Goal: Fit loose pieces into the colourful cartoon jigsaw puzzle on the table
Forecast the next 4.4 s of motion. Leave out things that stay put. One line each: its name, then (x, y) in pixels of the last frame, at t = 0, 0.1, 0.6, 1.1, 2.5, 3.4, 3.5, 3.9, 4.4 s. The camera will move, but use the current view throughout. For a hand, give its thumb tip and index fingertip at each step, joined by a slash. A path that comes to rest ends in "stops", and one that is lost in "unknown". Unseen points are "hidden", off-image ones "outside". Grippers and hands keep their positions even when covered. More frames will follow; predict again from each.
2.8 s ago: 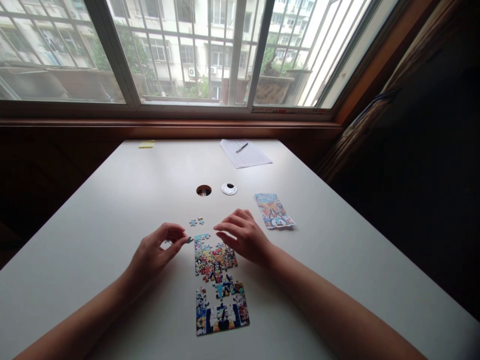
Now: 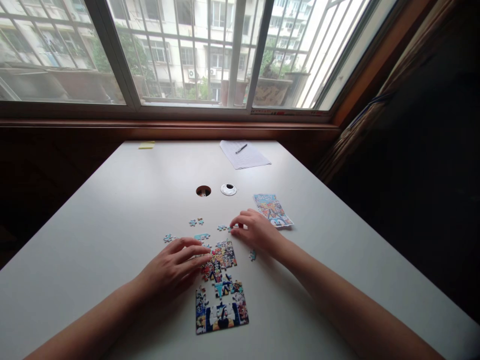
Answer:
right hand: (232, 230)/(232, 229) (229, 230)/(230, 229) (229, 229)/(226, 228) (235, 224)/(230, 224) (234, 229)/(224, 228) (236, 223)/(228, 220) stops

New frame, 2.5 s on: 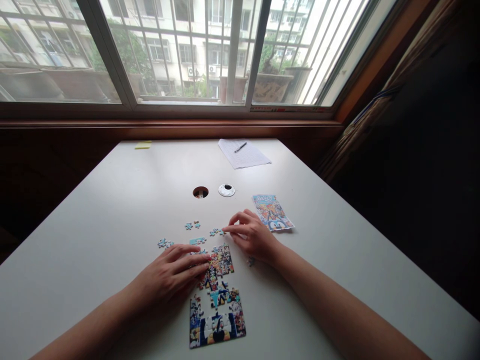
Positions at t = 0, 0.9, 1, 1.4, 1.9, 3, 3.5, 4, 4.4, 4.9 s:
left hand: (194, 276)/(212, 265) (195, 277)/(212, 267) (194, 277)/(211, 267) (194, 277)/(211, 268) (194, 277)/(211, 268) (154, 233)/(158, 222) (157, 234)/(160, 222) (159, 233)/(161, 223) stops
right hand: (232, 232)/(221, 232) (234, 226)/(225, 223) (232, 227)/(223, 225) (232, 227)/(223, 227) (233, 226)/(224, 226) (243, 212)/(235, 209) (239, 223)/(231, 224) (237, 226)/(232, 227) (237, 229)/(235, 228) (235, 231)/(231, 229)

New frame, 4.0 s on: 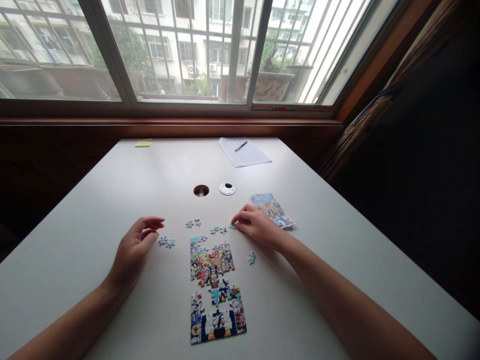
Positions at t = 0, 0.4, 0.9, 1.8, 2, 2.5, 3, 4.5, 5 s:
pale blue patterned jigsaw piece: (233, 226) (233, 227) (232, 228) (235, 224) (237, 225) (234, 231) (234, 233) (234, 234) (226, 235)
left hand: (160, 231)/(162, 221) (160, 231)/(163, 222) (162, 230)/(165, 222) (163, 230)/(166, 223) (162, 231)/(165, 223) (162, 231)/(166, 224) (162, 232)/(167, 225) (162, 233)/(167, 226) (170, 240)/(179, 237)
right hand: (237, 225)/(232, 225) (238, 227)/(236, 226) (236, 229)/(231, 227) (240, 226)/(233, 222) (241, 225)/(234, 224) (244, 233)/(232, 227) (238, 236)/(238, 233) (238, 236)/(236, 233) (230, 234)/(229, 234)

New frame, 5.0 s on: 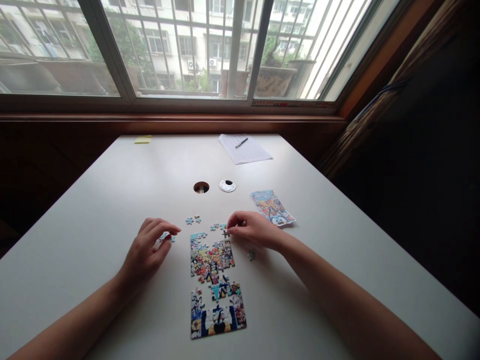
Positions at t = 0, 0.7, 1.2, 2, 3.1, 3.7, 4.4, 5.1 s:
pale blue patterned jigsaw piece: (227, 232) (224, 233) (223, 236) (225, 234) (223, 236) (225, 235) (242, 229) (242, 229)
left hand: (170, 236)/(179, 234) (174, 239)/(183, 238) (174, 239)/(184, 238) (174, 241)/(186, 239) (177, 243)/(189, 242) (190, 270)/(208, 267) stops
right hand: (230, 231)/(229, 231) (229, 232)/(226, 232) (225, 239)/(225, 234) (228, 232)/(227, 232) (224, 239)/(225, 235) (226, 237)/(227, 233) (249, 227)/(250, 229) (254, 254)/(251, 251)

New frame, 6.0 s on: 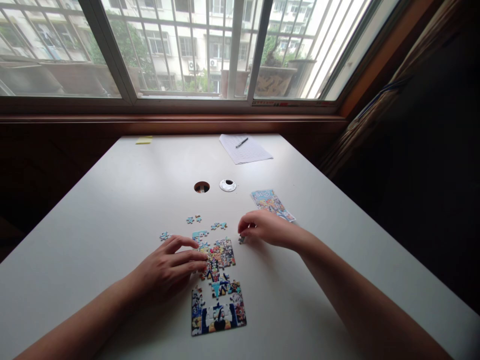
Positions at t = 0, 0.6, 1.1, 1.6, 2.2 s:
left hand: (190, 269)/(209, 267) (159, 226)/(167, 227) (153, 221)/(154, 215) (151, 214)/(153, 209) (150, 217)/(156, 214)
right hand: (245, 233)/(240, 236) (248, 218)/(244, 222) (250, 215)/(254, 220) (251, 205)/(265, 215) (265, 193)/(279, 207)

